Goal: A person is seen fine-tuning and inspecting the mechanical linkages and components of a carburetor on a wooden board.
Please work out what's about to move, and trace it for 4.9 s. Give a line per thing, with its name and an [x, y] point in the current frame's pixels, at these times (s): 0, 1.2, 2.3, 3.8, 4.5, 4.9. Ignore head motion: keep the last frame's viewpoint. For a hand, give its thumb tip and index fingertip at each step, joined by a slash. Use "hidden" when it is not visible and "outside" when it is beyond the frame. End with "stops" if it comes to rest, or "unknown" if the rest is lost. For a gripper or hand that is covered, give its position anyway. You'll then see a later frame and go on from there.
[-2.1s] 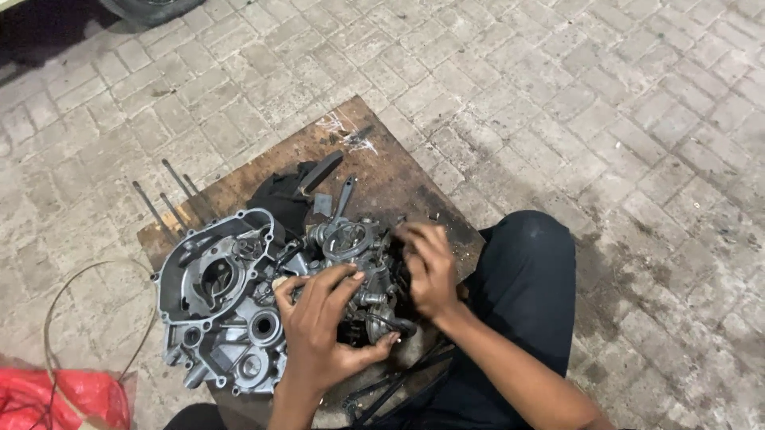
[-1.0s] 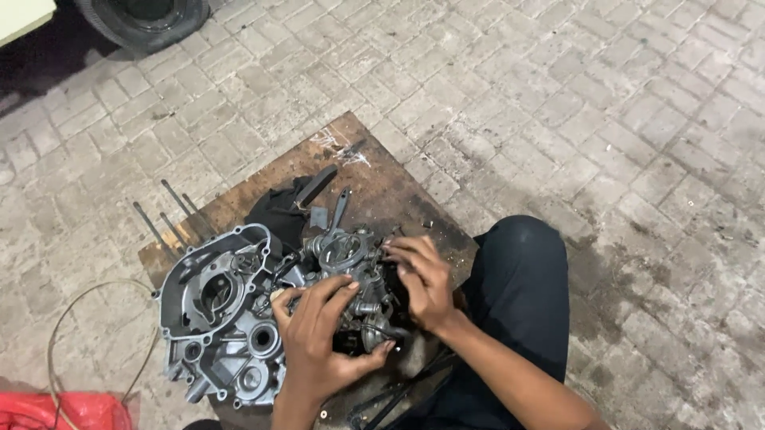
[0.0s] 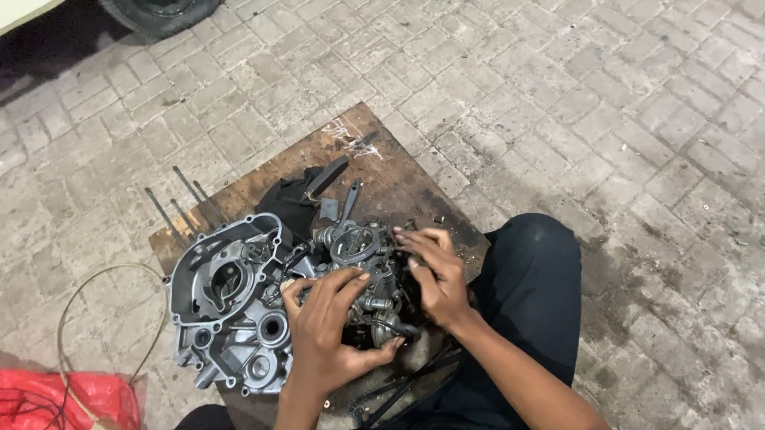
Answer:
metal carburetor: [368, 275] [368, 276] [370, 277] [368, 285] [374, 261] [382, 260]
folded brown sandpaper: [405, 247] [416, 242] [445, 259] [422, 232] [429, 197] [432, 199]
left hand: [407, 341]/[368, 274] [409, 342]/[366, 270] [408, 341]/[368, 274] [386, 327]/[382, 330] [422, 303]/[405, 313] [434, 306]/[418, 309]
right hand: [409, 262]/[397, 235] [418, 257]/[399, 238] [424, 256]/[425, 245] [401, 236]/[435, 222] [403, 207]/[414, 204] [408, 203]/[429, 194]

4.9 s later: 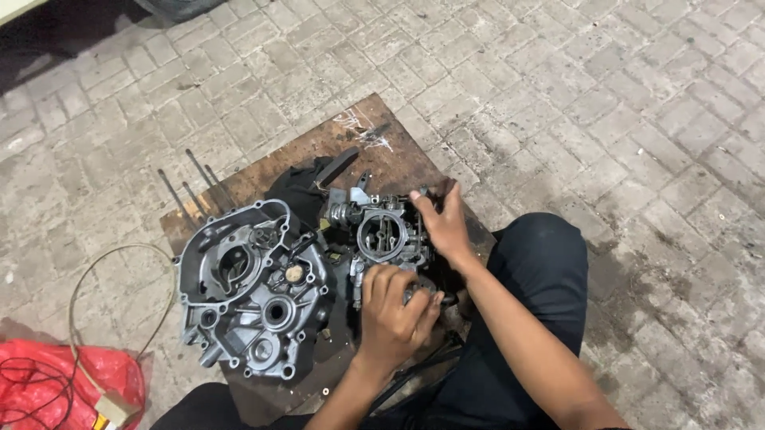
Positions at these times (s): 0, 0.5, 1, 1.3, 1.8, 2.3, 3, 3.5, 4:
folded brown sandpaper: [441, 191] [476, 262] [449, 286] [450, 285] [410, 293] [447, 267] [432, 323] [426, 320] [432, 333]
left hand: [438, 296]/[422, 299] [409, 314]/[389, 275] [423, 313]/[402, 270] [425, 314]/[400, 267] [425, 312]/[403, 278] [429, 318]/[395, 267] [410, 328]/[409, 320] [411, 329]/[407, 326] [414, 330]/[395, 336]
right hand: [417, 194]/[438, 186] [452, 258]/[463, 267] [446, 283]/[431, 280] [438, 285]/[434, 282] [404, 296]/[415, 292] [433, 265]/[446, 266] [425, 337]/[427, 322] [423, 323]/[437, 332] [423, 342]/[419, 338]

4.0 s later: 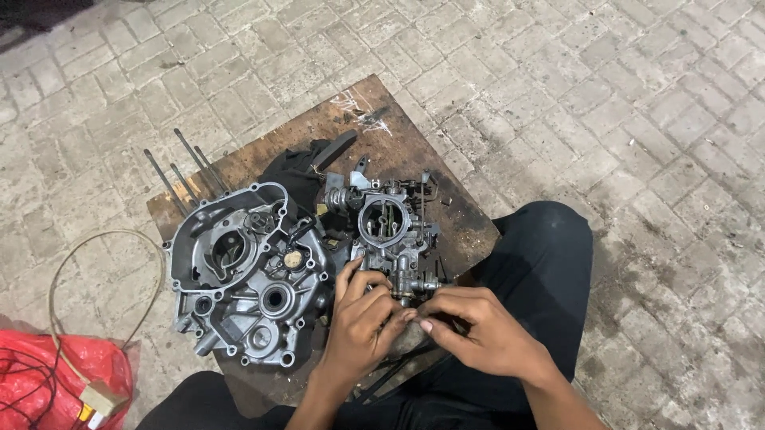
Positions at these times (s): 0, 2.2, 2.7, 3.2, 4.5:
folded brown sandpaper: [435, 317] [410, 206] [412, 206] [407, 216] [417, 207]
right hand: [426, 325]/[422, 322] [425, 197]/[419, 203] [419, 209]/[422, 215] [407, 234]/[413, 219] [408, 221]/[417, 213]

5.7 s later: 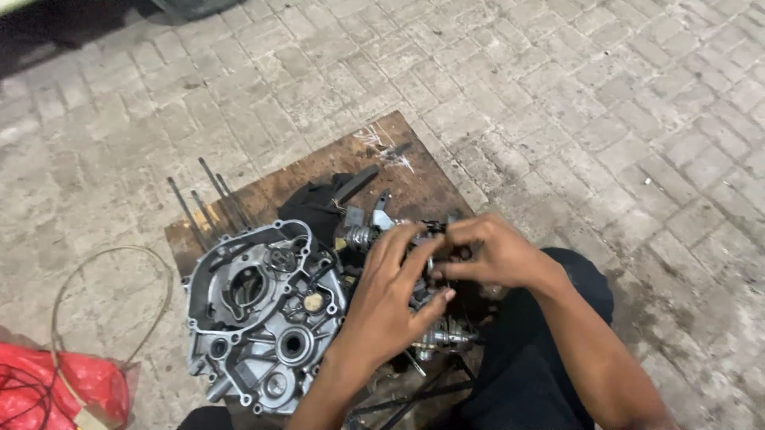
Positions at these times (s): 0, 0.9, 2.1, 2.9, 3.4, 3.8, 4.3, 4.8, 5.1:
folded brown sandpaper: [445, 253] [450, 244] [447, 252] [447, 259] [450, 245] [460, 242] [449, 256] [449, 259] [447, 267]
left hand: [448, 291]/[438, 237] [443, 308]/[426, 244] [441, 308]/[426, 246] [439, 308]/[427, 248] [438, 307]/[425, 248] [440, 304]/[432, 261] [439, 305]/[429, 259] stops
right hand: [439, 274]/[442, 263] [442, 257]/[443, 252] [443, 262]/[451, 271] [445, 272]/[449, 276] [461, 233]/[461, 239] [448, 248]/[450, 252] [444, 274]/[453, 267] [445, 274]/[457, 272] [449, 279]/[475, 274]

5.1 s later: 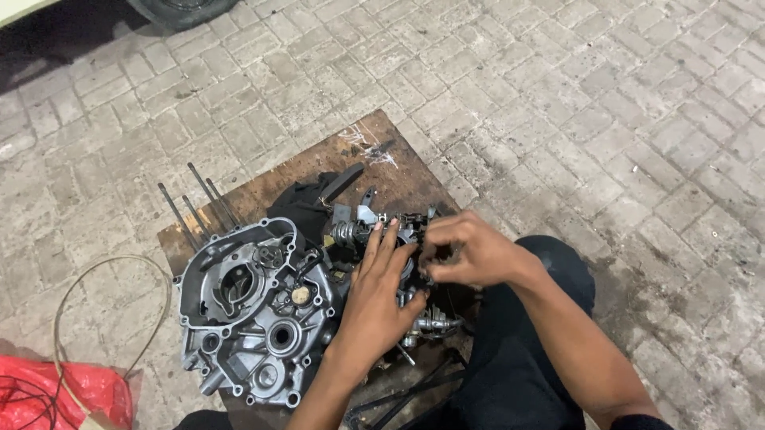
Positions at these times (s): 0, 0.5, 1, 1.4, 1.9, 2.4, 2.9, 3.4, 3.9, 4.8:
folded brown sandpaper: [428, 257] [428, 255] [431, 254] [433, 251] [435, 251] [432, 251] [436, 251] [437, 250] [435, 240] [447, 240]
right hand: [431, 268]/[456, 262] [430, 268]/[450, 265] [427, 263]/[455, 262] [430, 263]/[441, 260] [424, 264]/[456, 256] [418, 265]/[451, 254] [422, 266]/[453, 254] [427, 265]/[449, 251] [430, 252]/[450, 253] [450, 252]/[443, 245]

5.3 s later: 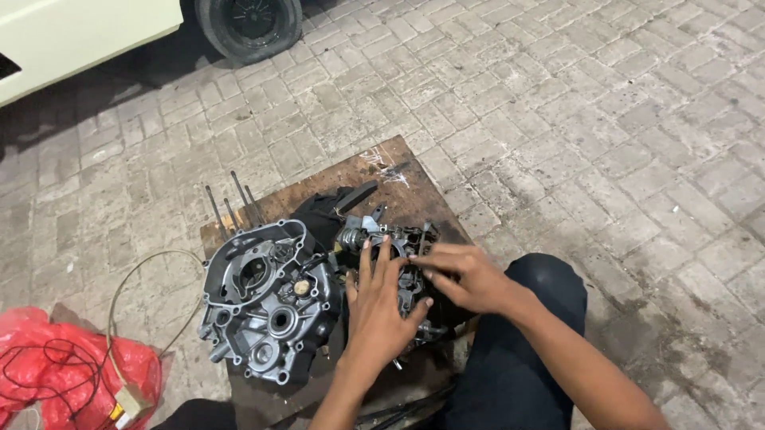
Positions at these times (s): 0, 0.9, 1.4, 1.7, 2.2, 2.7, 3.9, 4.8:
folded brown sandpaper: [428, 266] [425, 261] [423, 265] [422, 278] [428, 242] [426, 262] [427, 256] [429, 243]
left hand: [428, 302]/[402, 261] [413, 310]/[403, 252] [415, 311]/[402, 252] [419, 312]/[403, 253] [423, 310]/[403, 251] stops
right hand: [440, 279]/[410, 260] [432, 268]/[413, 263] [431, 272]/[416, 271] [430, 281]/[415, 281] [437, 249]/[418, 235] [432, 265]/[419, 269] [436, 260]/[413, 252] [438, 249]/[422, 235]

